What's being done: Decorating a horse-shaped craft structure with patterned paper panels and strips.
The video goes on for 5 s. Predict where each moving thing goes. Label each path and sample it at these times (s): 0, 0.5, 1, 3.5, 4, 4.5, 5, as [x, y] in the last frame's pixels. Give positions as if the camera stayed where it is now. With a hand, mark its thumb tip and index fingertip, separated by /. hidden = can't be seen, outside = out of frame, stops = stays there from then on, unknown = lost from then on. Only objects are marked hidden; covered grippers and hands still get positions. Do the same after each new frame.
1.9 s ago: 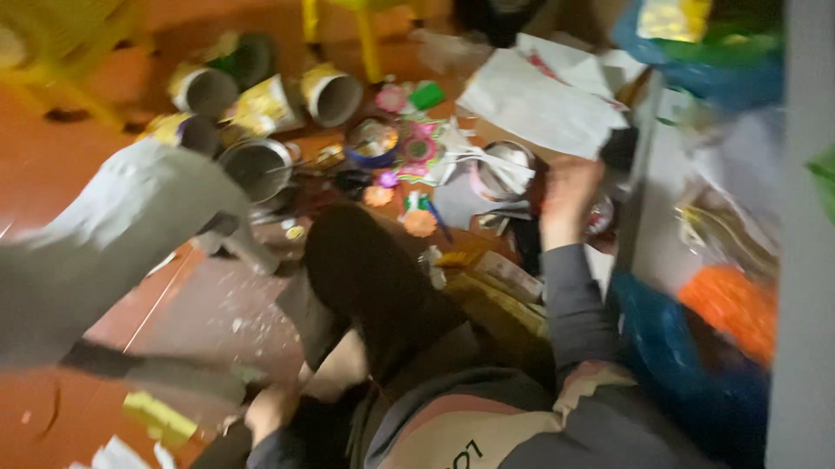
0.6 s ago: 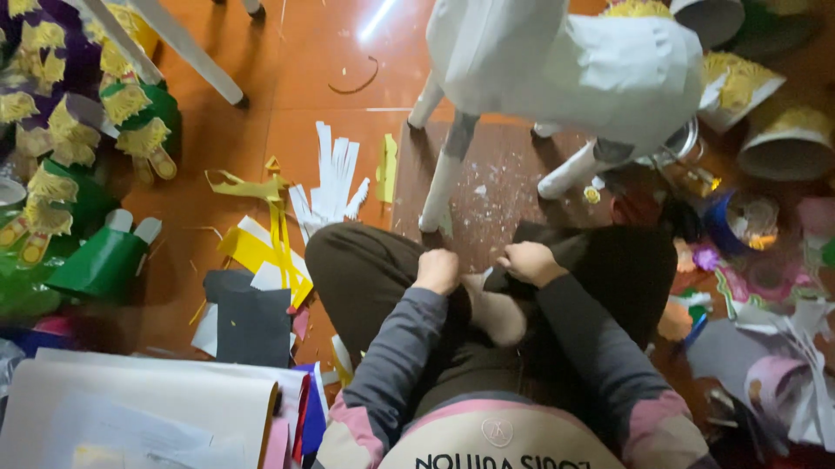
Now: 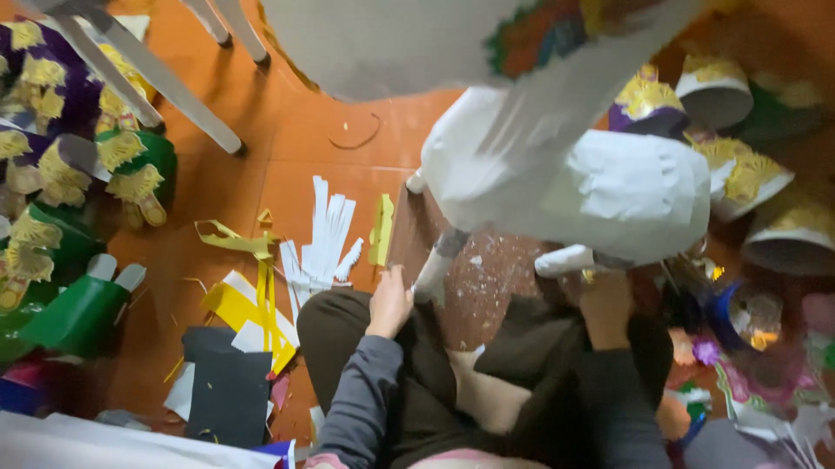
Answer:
white paper horse: [568, 182] [571, 184] [571, 180] [571, 81] stops
patterned paper saddle panel: hidden hidden hidden hidden outside [521, 302] [498, 270]
patterned paper saddle panel: hidden hidden hidden outside [800, 387] hidden hidden
left hand: [408, 292]/[403, 270] [424, 298]/[421, 268] [430, 287]/[429, 265] unknown
right hand: [585, 280]/[592, 285] [574, 278]/[592, 262] [543, 258]/[561, 262] outside [651, 391]/[654, 377] [566, 253]/[572, 244] [553, 237]/[563, 226]

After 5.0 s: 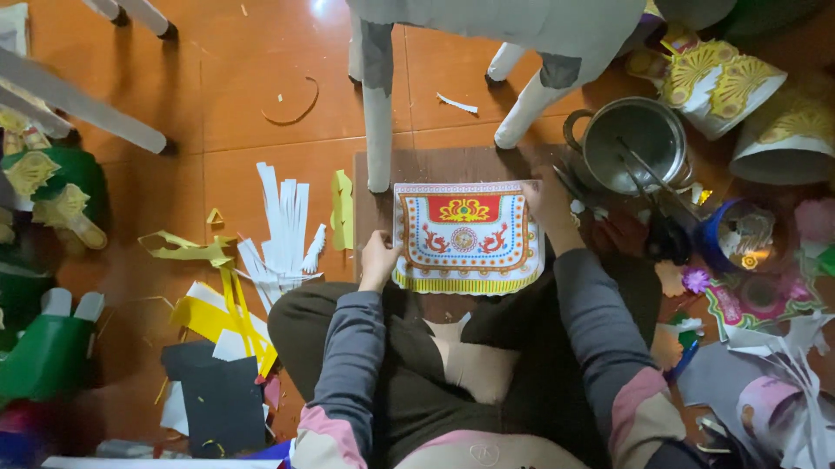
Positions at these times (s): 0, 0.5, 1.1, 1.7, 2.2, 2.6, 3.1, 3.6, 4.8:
patterned paper saddle panel: [467, 237] [471, 237] [460, 228] [461, 231] [462, 233] [461, 232] [459, 222] stops
yellow scalloped paper strip: [343, 208] [343, 208] [343, 208] [343, 208] [343, 208] [343, 208] [334, 189] [370, 228] [440, 243]
thin dark glue stick: [646, 167] [642, 162] [575, 185] [481, 218] [516, 256] [508, 196] hidden hidden hidden
left hand: [402, 246]/[388, 235] [414, 250]/[401, 247] [397, 248]/[383, 232] [416, 271]/[414, 229] [417, 273]/[414, 229] [413, 252]/[407, 226] [322, 210]/[322, 206] [369, 230]/[367, 224] [422, 254]/[427, 252]
right hand: [524, 188]/[533, 174] [654, 190]/[658, 192] [597, 213]/[588, 204] [515, 218]/[507, 216] [533, 242]/[533, 242] [514, 206]/[517, 198] [592, 163]/[583, 153] [494, 213]/[489, 192] [432, 268]/[437, 267]

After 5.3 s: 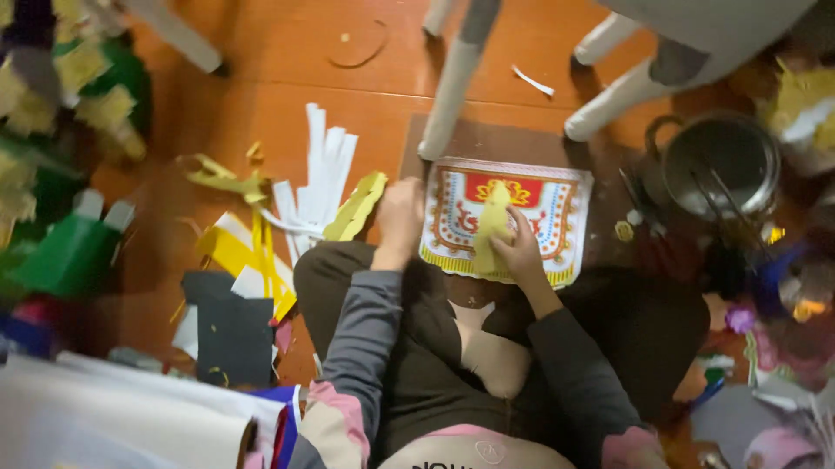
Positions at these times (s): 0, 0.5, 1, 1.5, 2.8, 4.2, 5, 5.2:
white paper horse: [678, 26] [678, 26] [678, 26] [678, 26] outside outside outside outside
patterned paper saddle panel: [506, 221] [506, 221] [506, 221] [503, 221] [486, 236] stops
yellow scalloped paper strip: [492, 228] [503, 215] [501, 223] [500, 229] [484, 239] stops
thin dark glue stick: [725, 195] [725, 195] [725, 195] [725, 195] [734, 186] [717, 103] [714, 99] [713, 97]
left hand: [422, 196]/[418, 180] [499, 220]/[512, 189] [499, 224]/[509, 192] [483, 224]/[493, 199] [464, 176]/[462, 150] [446, 155]/[436, 127] stops
right hand: [489, 243]/[508, 206] [503, 229]/[522, 205] [490, 279]/[489, 258] [514, 197]/[508, 177] [723, 222]/[724, 227] [687, 127]/[694, 123] [573, 98]/[573, 76] [672, 131]/[673, 119]

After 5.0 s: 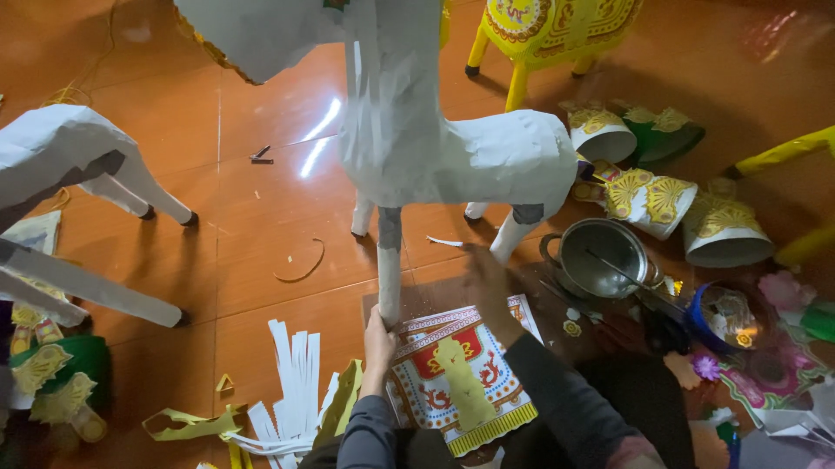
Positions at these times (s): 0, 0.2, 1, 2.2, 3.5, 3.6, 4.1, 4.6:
white paper horse: [450, 156] [455, 159] [456, 162] [471, 142] stops
patterned paper saddle panel: [459, 380] [459, 380] [459, 380] [466, 381] [468, 226] [470, 224] [466, 218] [467, 216]
yellow scalloped paper strip: [462, 383] [462, 383] [462, 383] [463, 386] [486, 231] [486, 226] [481, 219] [481, 217]
thin dark glue stick: [560, 230] [559, 230] [533, 228] [622, 277] hidden hidden hidden hidden
left hand: [400, 323]/[384, 305] [396, 325]/[384, 306] [403, 328]/[385, 310] [433, 364]/[430, 339] [407, 189]/[401, 200] [407, 189]/[401, 200] [407, 185]/[393, 200] [415, 183]/[420, 181]
right hand: [472, 261]/[465, 248] [546, 259]/[543, 250] [534, 262]/[541, 254] [494, 337]/[489, 329] [578, 173]/[582, 180] [578, 171]/[580, 179] [574, 167]/[578, 178] [570, 169]/[575, 182]

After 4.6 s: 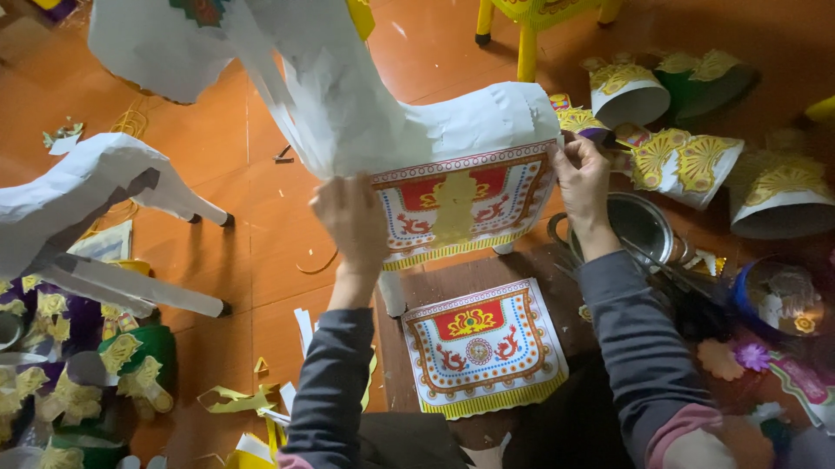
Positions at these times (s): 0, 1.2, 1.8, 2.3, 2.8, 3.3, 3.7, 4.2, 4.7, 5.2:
white paper horse: [424, 133] [415, 140] [419, 147] [418, 144] [505, 122] [479, 119] [290, 176] [375, 203] [398, 213] [388, 224]
patterned paper saddle panel: [457, 205] [456, 205] [421, 222] [412, 219] [552, 182] [540, 173] hidden hidden hidden hidden
yellow scalloped paper strip: [454, 208] [460, 226] [416, 227] [407, 220] hidden hidden hidden hidden hidden hidden
left hand: [369, 184]/[370, 183] [476, 125]/[452, 101] [398, 297]/[370, 272] [402, 303]/[390, 280] [496, 363]/[481, 335] [370, 361]/[370, 352] [359, 325]/[329, 307] [387, 323]/[369, 306] [397, 336]/[383, 320] [398, 338]/[385, 322]
right hand: [548, 148]/[556, 162] [560, 161]/[554, 155] [437, 198]/[430, 180] [340, 233]/[326, 222] [396, 199]/[428, 179] [402, 175]/[437, 140] [409, 252]/[392, 200] [478, 245]/[468, 199] [503, 258]/[507, 221] [633, 284]/[639, 284]

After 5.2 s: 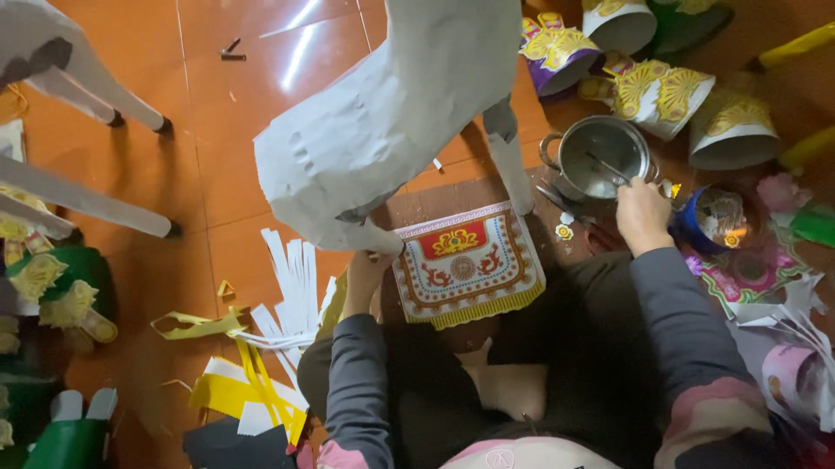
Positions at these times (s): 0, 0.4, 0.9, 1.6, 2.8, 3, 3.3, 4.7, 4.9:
white paper horse: [385, 130] [390, 125] [399, 120] [401, 113] [388, 120] [384, 125] [385, 127] [368, 185] [368, 185]
thin dark glue stick: [608, 168] [596, 200] [405, 225] hidden outside outside outside [507, 251] [496, 252]
left hand: [392, 252]/[374, 238] [396, 244]/[370, 228] [384, 249]/[356, 221] [387, 252]/[356, 223] [397, 242]/[382, 243] [397, 244]/[377, 241] [397, 244]/[382, 239] [412, 286]/[406, 285] [427, 304]/[423, 291]
right hand: [617, 201]/[621, 201] [609, 219]/[600, 211] [430, 247]/[426, 231] [490, 217]/[488, 206] [582, 64]/[570, 65] [587, 24]/[581, 5] [593, 29]/[594, 10] [539, 263]/[535, 252] [511, 260]/[509, 252]

